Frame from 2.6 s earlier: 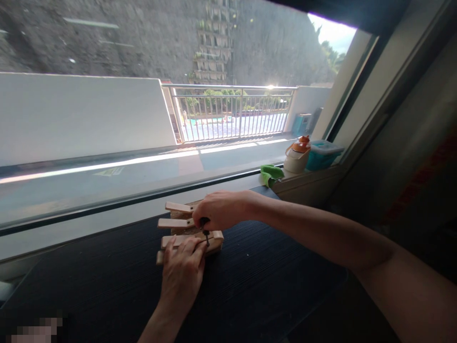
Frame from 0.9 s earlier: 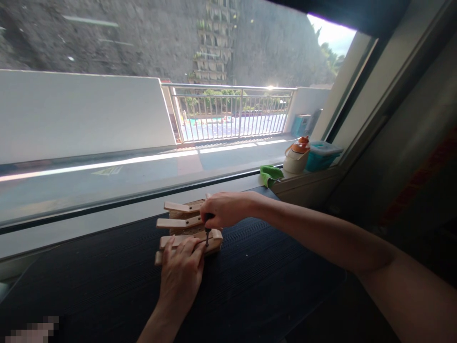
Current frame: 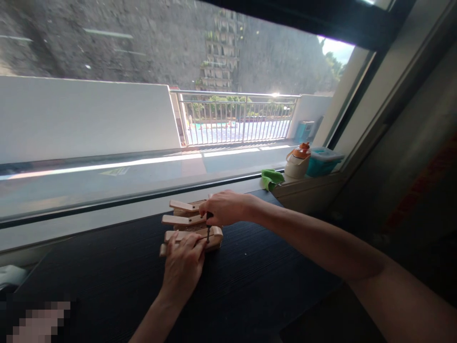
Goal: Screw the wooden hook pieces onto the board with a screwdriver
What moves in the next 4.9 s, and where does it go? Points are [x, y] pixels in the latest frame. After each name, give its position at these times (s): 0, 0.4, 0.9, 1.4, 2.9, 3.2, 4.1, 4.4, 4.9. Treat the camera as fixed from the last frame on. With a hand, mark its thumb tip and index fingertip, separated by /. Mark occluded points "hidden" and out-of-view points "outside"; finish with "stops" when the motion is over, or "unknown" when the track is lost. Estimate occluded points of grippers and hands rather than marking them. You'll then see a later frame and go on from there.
small black screwdriver: [208, 225] [207, 226] [210, 234] [209, 233] [206, 224] stops
right hand: [208, 221]/[203, 220] [209, 223]/[205, 224] [203, 226]/[202, 226] [194, 223]/[193, 216] [199, 224]/[199, 223] [200, 218]/[201, 219] [199, 223]/[201, 221] [208, 224]/[203, 226] [201, 224]/[202, 221]

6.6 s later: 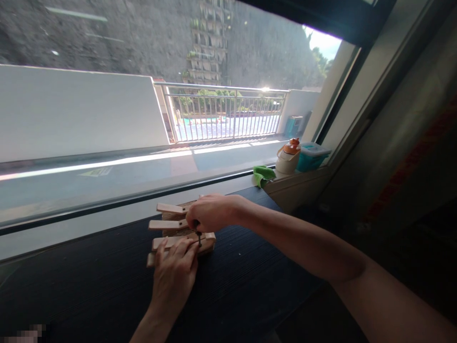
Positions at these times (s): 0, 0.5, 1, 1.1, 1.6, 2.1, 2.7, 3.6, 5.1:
right hand: [201, 228]/[196, 233] [198, 235]/[199, 235] [197, 242]/[198, 242] [195, 238]/[198, 236] [199, 226]/[194, 230] [196, 233]/[193, 232] [187, 232]/[187, 228] [205, 224]/[197, 231] [197, 227]/[191, 227]

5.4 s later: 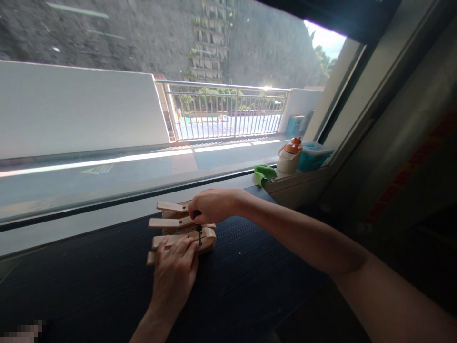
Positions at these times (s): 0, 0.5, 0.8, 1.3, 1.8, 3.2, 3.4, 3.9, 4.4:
small black screwdriver: [199, 225] [198, 226] [197, 225] [198, 229] [199, 228] [199, 226] [197, 229] [198, 239] hidden
right hand: [197, 221]/[195, 222] [199, 220]/[193, 223] [193, 217]/[195, 216] [198, 223]/[193, 227] [194, 223]/[197, 222] [194, 220]/[198, 217] [200, 227]/[194, 228] [196, 237]/[200, 235] [199, 248]/[205, 246]

